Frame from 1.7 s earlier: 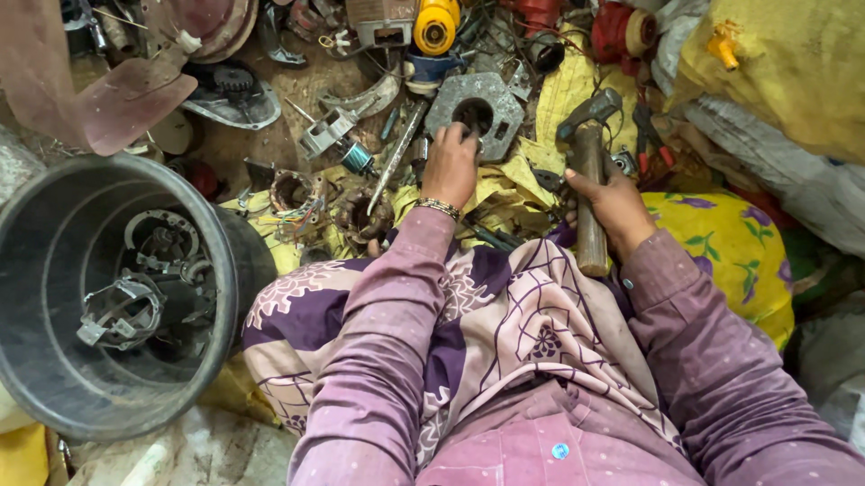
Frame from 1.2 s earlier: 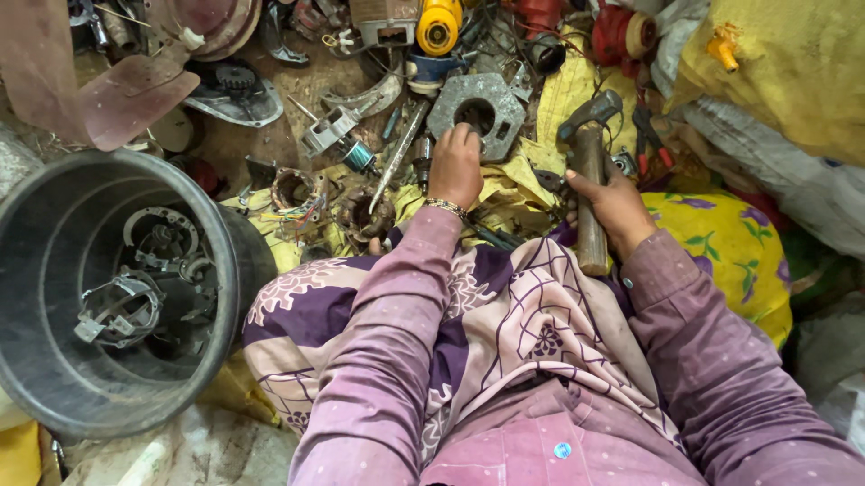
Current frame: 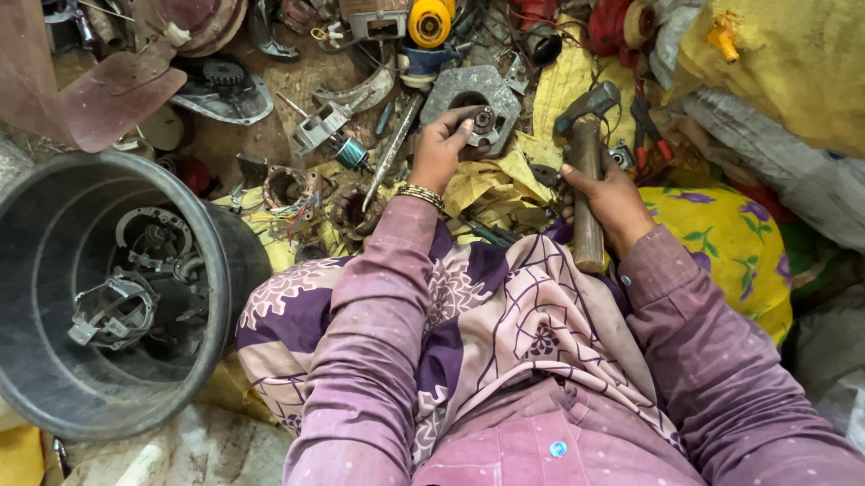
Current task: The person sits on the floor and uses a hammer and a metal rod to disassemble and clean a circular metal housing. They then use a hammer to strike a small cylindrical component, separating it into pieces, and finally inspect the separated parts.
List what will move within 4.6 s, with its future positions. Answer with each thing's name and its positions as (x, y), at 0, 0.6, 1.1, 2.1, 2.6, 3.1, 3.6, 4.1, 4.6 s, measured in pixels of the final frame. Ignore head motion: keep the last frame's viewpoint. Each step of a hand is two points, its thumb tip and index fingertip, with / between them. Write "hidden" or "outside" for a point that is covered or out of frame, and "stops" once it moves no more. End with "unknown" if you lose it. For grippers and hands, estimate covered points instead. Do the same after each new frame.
hammer with wooden handle: (587, 162) (586, 162) (585, 164) (584, 170) (573, 164) (506, 176) (590, 125) (545, 162) (511, 174)
small round metal housing: (480, 124) (473, 126) (463, 125) (477, 139) stops
left hand: (473, 123)/(480, 110) (488, 142)/(481, 105) (477, 140)/(471, 106) (474, 147)/(461, 136) (441, 128)/(438, 105) (420, 110)/(448, 110) (414, 115)/(448, 109) (416, 113)/(443, 110) (406, 109)/(439, 108)
right hand: (565, 171)/(574, 157) (564, 171)/(575, 155) (563, 171)/(574, 155) (571, 167)/(567, 174) (564, 193)/(592, 134) (513, 213)/(522, 152) (574, 204)/(625, 127) (542, 197)/(561, 140) (517, 207)/(527, 147)

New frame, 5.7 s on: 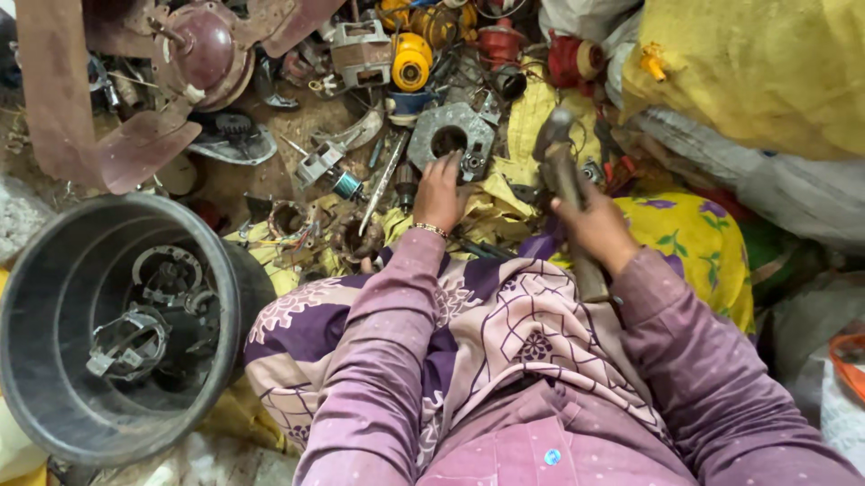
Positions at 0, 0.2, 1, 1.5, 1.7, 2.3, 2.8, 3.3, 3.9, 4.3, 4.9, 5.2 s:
hammer with wooden handle: (568, 189) (550, 204) (508, 198) stops
small round metal housing: (470, 162) (471, 164) (492, 241) (486, 238) (484, 235) (487, 233) (485, 234) (483, 230) (447, 212) (467, 219) (482, 226) (486, 227)
left hand: (471, 188)/(458, 152) (465, 167)/(457, 153) (474, 239)/(481, 235) (493, 258)/(484, 235) (488, 250)/(486, 229) (490, 250)/(488, 223) (491, 253)/(490, 223) (490, 249)/(485, 221) (447, 224)/(445, 212) (462, 232)/(465, 219) (486, 245)/(477, 212) (486, 245)/(482, 226)
right hand: (549, 204)/(565, 172) (535, 218)/(553, 187) (503, 234)/(495, 234) (506, 229)/(500, 236) (509, 223)/(497, 226) (515, 241)/(504, 234) (518, 243)/(500, 237) (519, 238)/(502, 233) (548, 195)/(539, 184) (570, 170)/(564, 150) (501, 250)/(492, 217) (508, 238)/(509, 226)

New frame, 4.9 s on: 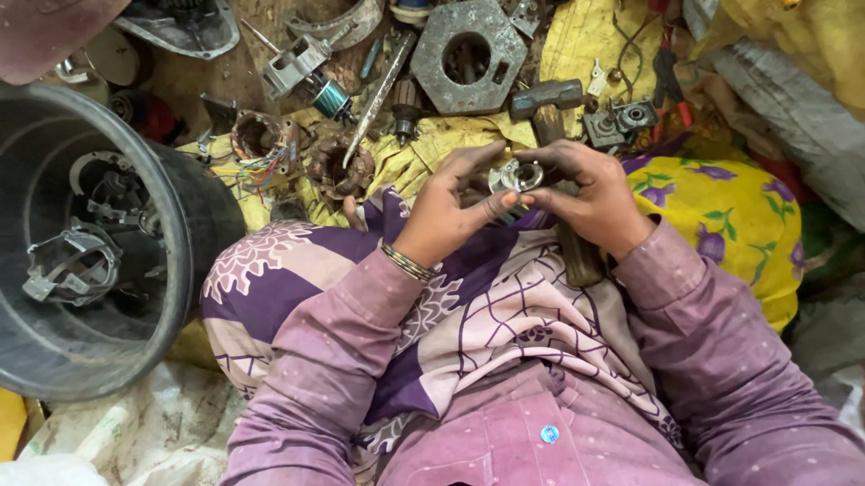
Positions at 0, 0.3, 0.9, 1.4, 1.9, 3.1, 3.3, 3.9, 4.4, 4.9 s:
left hand: (510, 195)/(503, 147) (509, 193)/(507, 166) (495, 186)/(509, 159) (494, 187)/(514, 158) (495, 201)/(518, 166) (503, 196)/(507, 176) (498, 191)/(505, 173) (494, 188)/(505, 169) (496, 187)/(502, 163) (506, 191)/(503, 165)
right hand: (525, 200)/(521, 156) (535, 183)/(538, 167) (539, 198)/(533, 180) (531, 206)/(527, 192) (536, 189)/(536, 185) (539, 187)/(537, 163) (535, 194)/(532, 152) (525, 206)/(524, 154) (531, 196)/(528, 165) (528, 199)/(532, 182)

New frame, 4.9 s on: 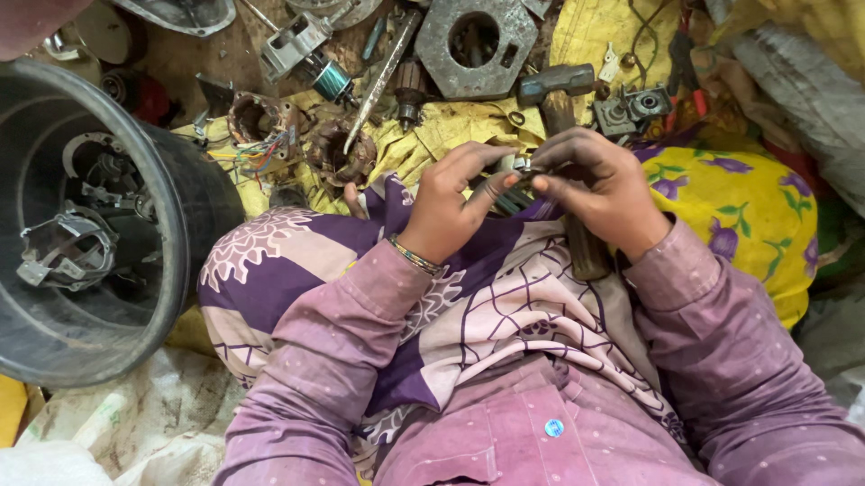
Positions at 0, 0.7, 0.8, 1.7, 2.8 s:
small round metal housing: (516, 171) (507, 184) (512, 185) (537, 181) (517, 178)
left hand: (515, 179)/(512, 151) (517, 175)/(514, 159) (516, 171)/(514, 161) (534, 212)/(543, 175) (508, 172)/(518, 145)
right hand: (537, 187)/(542, 169) (523, 192)/(521, 198) (523, 189)/(519, 196) (555, 159)/(555, 159) (556, 155)/(553, 177)

